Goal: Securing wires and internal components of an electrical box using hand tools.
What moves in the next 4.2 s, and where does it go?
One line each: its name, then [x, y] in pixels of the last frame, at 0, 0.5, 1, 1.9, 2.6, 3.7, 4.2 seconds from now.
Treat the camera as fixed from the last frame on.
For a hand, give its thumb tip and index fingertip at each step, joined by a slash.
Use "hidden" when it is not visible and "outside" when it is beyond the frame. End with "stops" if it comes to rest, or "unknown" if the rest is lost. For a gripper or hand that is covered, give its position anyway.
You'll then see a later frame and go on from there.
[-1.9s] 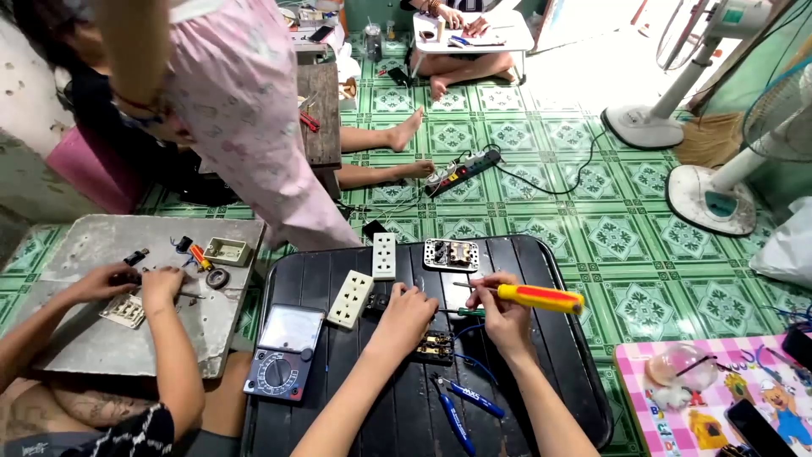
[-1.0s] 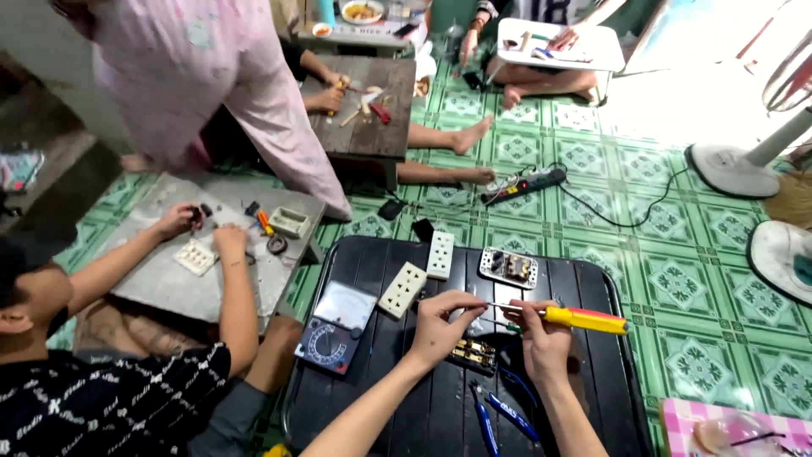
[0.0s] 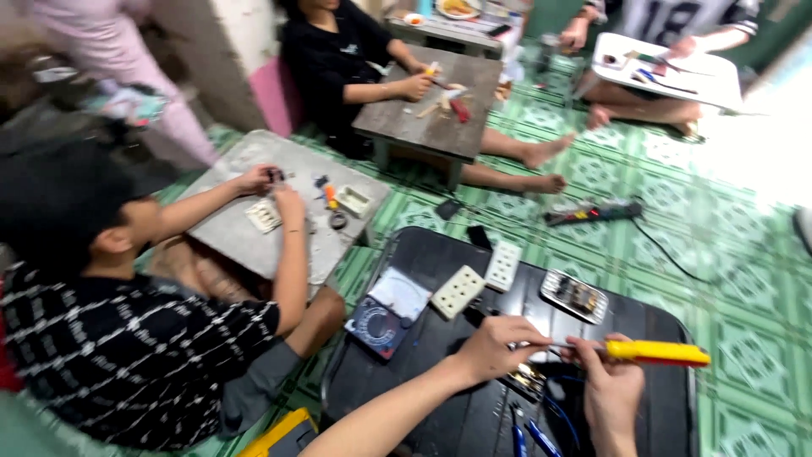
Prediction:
yellow and red screwdriver: [627, 349] [623, 337] [613, 338] [604, 343] [612, 353] [629, 361] [615, 373]
left hand: [547, 350]/[553, 342] [539, 336]/[545, 330] [534, 329]/[544, 310] [537, 326]/[543, 309] [530, 349]/[541, 336] [532, 345]/[537, 347] [530, 346]/[526, 344]
right hand: [582, 341]/[607, 339] [632, 336]/[648, 320] [656, 345]/[683, 328] [658, 351]/[664, 336] [619, 351]/[696, 337] [657, 347]/[707, 347] [599, 360]/[626, 322]

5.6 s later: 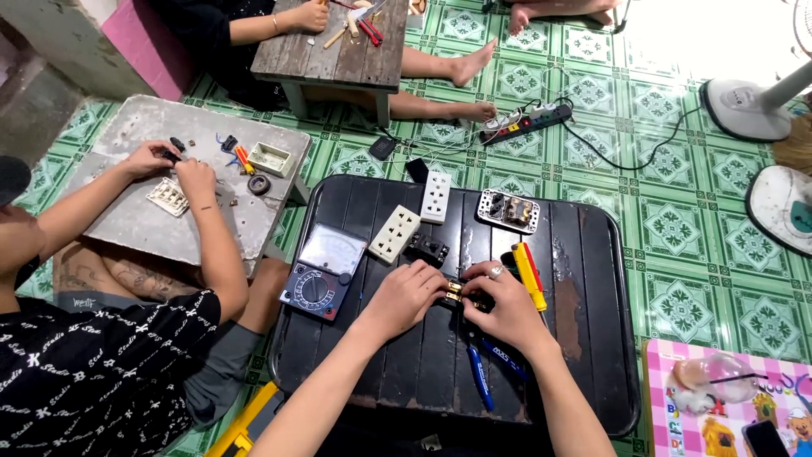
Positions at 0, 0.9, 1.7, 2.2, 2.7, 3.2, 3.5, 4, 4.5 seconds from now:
black socket module with brass contacts and blue wires: [454, 293] [454, 296] [462, 287] [469, 294] [472, 291] [474, 291] [471, 289] [474, 294] [469, 297]
left hand: [447, 290]/[442, 288] [452, 291]/[447, 285] [457, 296]/[458, 294] [460, 309]/[467, 298] stops
right hand: [459, 302]/[464, 294] [459, 308]/[463, 298] [460, 300]/[463, 297] [461, 304]/[467, 301] [467, 304]/[473, 305] [466, 303]/[472, 304] [472, 302]/[471, 300] [464, 311]/[470, 312] [469, 303]/[471, 303]

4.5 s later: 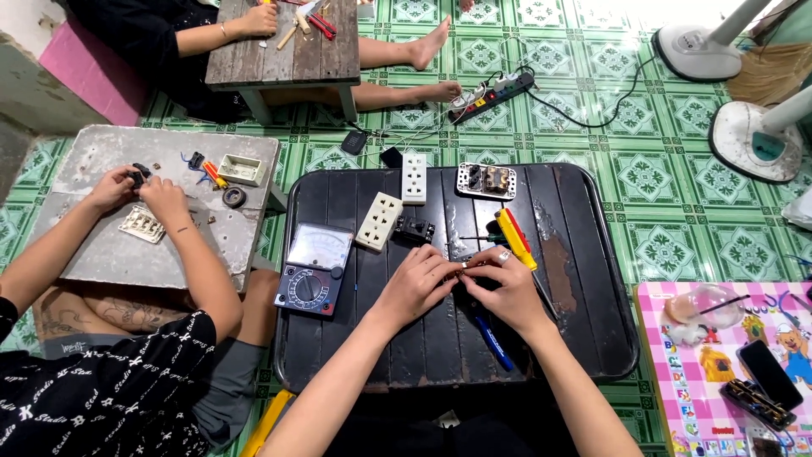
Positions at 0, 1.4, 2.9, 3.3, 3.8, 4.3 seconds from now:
left hand: [457, 278]/[460, 268] [458, 278]/[462, 273] [458, 284]/[459, 271] [445, 282]/[444, 273] stops

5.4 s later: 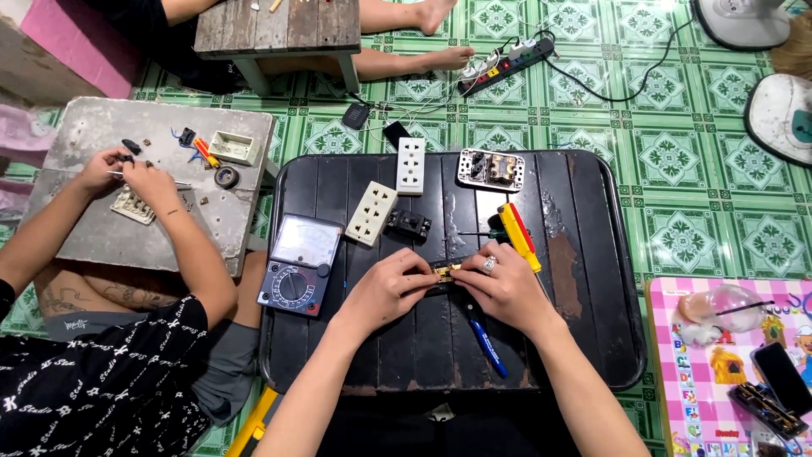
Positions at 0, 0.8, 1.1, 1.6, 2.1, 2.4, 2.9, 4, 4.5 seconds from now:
black socket module with brass contacts and blue wires: [447, 273] [446, 275] [455, 269] [450, 252] [451, 258] [452, 253] [451, 254] [450, 271] [450, 271]
left hand: [429, 282]/[436, 282] [435, 290]/[433, 286] [439, 292]/[453, 273] [438, 270]/[438, 264] [441, 265]/[443, 260] [442, 261]/[440, 261] [443, 266]/[440, 262] [442, 266]/[443, 255] [445, 266]/[447, 262]
right hand: [455, 277]/[455, 274] [456, 282]/[451, 277] [466, 290]/[454, 269] [461, 265]/[459, 257] [467, 266]/[464, 265] [462, 266]/[463, 266] [458, 270]/[458, 264] stops

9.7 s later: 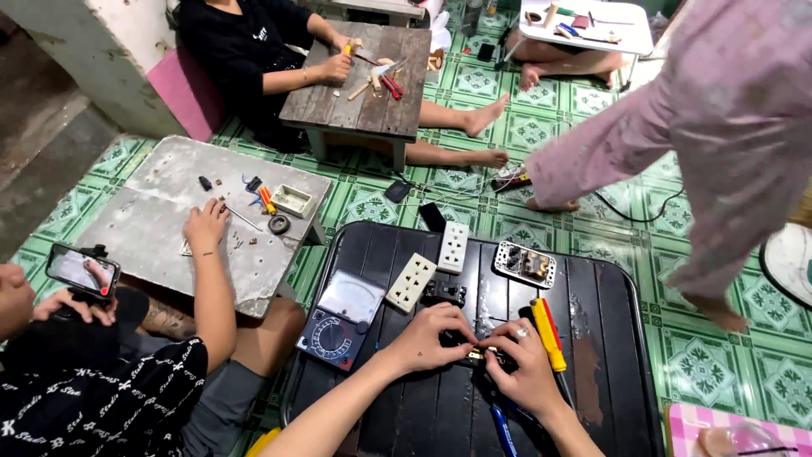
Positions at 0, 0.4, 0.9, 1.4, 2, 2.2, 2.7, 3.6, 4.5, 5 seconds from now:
right hand: [485, 349]/[481, 345] [484, 351]/[480, 346] [485, 351]/[481, 348] [485, 351]/[487, 335] [482, 368]/[488, 360] [484, 372]/[488, 357] [488, 369]/[489, 360] [486, 369]/[490, 361] [488, 366]/[489, 358] [487, 357]/[486, 353]

